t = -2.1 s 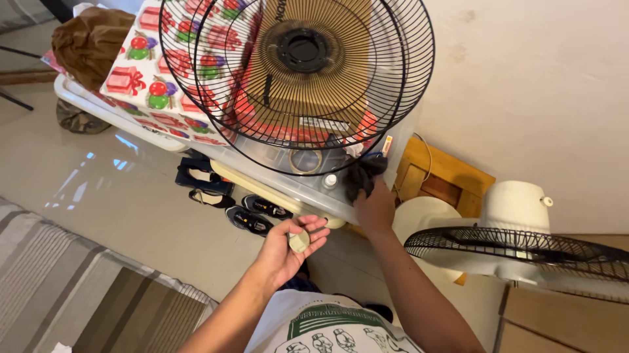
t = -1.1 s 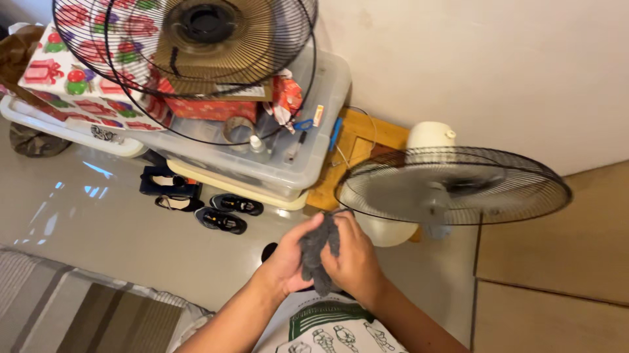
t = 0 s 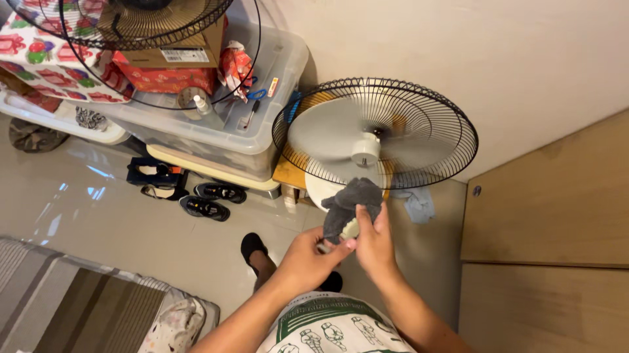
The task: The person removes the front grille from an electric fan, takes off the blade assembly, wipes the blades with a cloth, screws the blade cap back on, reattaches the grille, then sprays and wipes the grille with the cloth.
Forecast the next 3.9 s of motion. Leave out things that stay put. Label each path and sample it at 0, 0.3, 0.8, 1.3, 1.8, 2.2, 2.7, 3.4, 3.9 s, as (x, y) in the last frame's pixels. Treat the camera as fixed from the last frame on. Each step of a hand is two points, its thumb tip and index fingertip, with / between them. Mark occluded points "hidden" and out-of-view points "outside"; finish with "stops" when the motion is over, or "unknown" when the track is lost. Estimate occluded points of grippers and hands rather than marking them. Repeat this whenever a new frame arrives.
dark gray cloth: (352, 204) (355, 208) (379, 231) (356, 247) (367, 241) (374, 247) (370, 241) (321, 223) (273, 165)
round cream blade cap: (349, 229) (354, 232) (322, 219) (338, 231) (357, 244) (365, 239) (363, 233) (308, 218) (227, 187)
left hand: (352, 245)/(343, 247) (344, 240)/(342, 231) (317, 221)/(321, 225) (348, 244)/(354, 254) (347, 246)/(352, 257) (361, 264)/(375, 257) (362, 251)/(363, 236) (312, 226)/(310, 231) (214, 188)/(222, 194)
right hand: (362, 206)/(362, 193) (371, 210)/(362, 196) (412, 228)/(390, 202) (348, 259)/(346, 227) (358, 227)/(366, 215) (371, 208)/(367, 231) (375, 205)/(362, 214) (312, 194)/(308, 202) (259, 136)/(261, 143)

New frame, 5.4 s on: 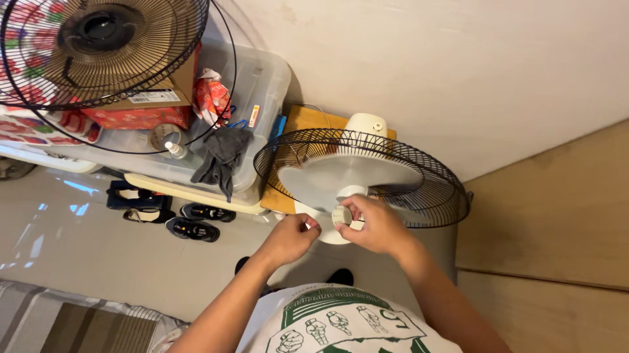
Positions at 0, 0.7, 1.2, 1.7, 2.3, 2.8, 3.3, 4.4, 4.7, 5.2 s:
round cream blade cap: (341, 217) (354, 218) (346, 215) (348, 208) (346, 207) (346, 207) (348, 208) (345, 211) (345, 209) (347, 206)
left hand: (318, 230)/(315, 229) (335, 194)/(333, 215) (344, 193)/(339, 211) (344, 193)/(337, 211) (343, 198)/(336, 208) (336, 200)/(335, 211) (345, 204)/(340, 216) (349, 203)/(343, 220) (341, 203)/(338, 216) (343, 201)/(337, 217)
right hand: (340, 227)/(343, 206) (350, 227)/(358, 210) (351, 220)/(350, 213) (350, 208)/(347, 209) (353, 209)/(344, 211) (358, 216)/(356, 214) (358, 213)/(356, 213) (355, 215)/(351, 216) (354, 213)/(348, 216) (353, 210)/(347, 216)

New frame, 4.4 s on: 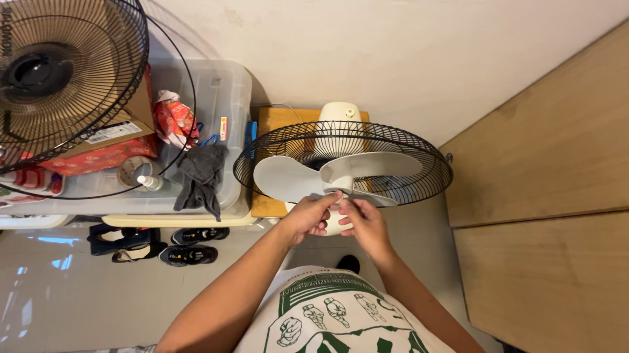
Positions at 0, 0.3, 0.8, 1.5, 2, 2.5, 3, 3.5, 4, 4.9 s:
left hand: (339, 193)/(337, 211) (332, 195)/(331, 208) (333, 194)/(330, 210) (334, 198)/(332, 212) (331, 197)/(331, 205) (332, 198)/(332, 206) (327, 199)/(326, 200) (326, 196)/(327, 198) (334, 201)/(327, 200) (332, 200)/(331, 205)
right hand: (347, 203)/(343, 206) (346, 202)/(341, 206) (344, 199)/(340, 207) (347, 202)/(336, 210) (348, 201)/(337, 210) (347, 201)/(335, 206) (347, 200)/(337, 202) (348, 201)/(344, 200) (356, 205)/(353, 205) (366, 200)/(355, 204)

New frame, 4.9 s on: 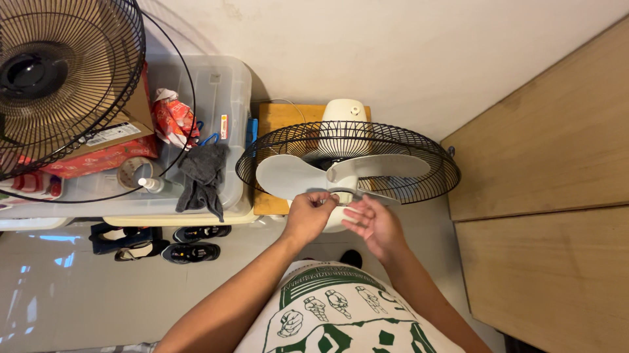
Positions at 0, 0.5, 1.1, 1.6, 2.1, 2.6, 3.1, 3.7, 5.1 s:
left hand: (335, 198)/(334, 202) (333, 196)/(335, 201) (331, 195)/(334, 201) (327, 186)/(329, 208) (324, 183)/(329, 196) (324, 183)/(330, 195) (325, 184)/(329, 200) (325, 185)/(329, 204) (331, 182)/(331, 199)
right hand: (369, 197)/(358, 201) (366, 197)/(355, 201) (368, 193)/(360, 204) (368, 192)/(359, 203) (367, 189)/(357, 201) (368, 191)/(358, 202) (369, 187)/(357, 201) (378, 188)/(363, 201) (378, 182)/(360, 201)

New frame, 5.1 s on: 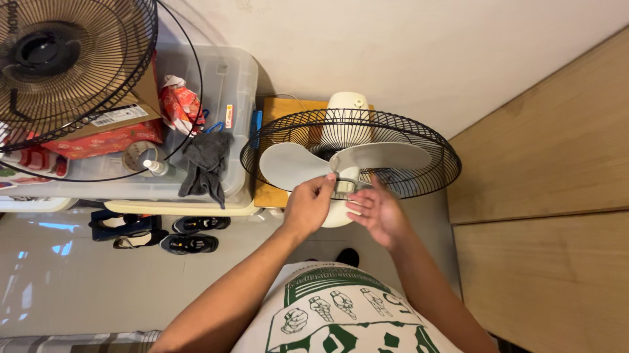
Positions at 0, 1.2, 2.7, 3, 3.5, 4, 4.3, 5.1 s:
right hand: (379, 177)/(360, 195) (352, 184)/(334, 196) (358, 185)/(335, 196) (357, 187)/(338, 197) (354, 184)/(334, 196) (352, 187)/(337, 195) stops

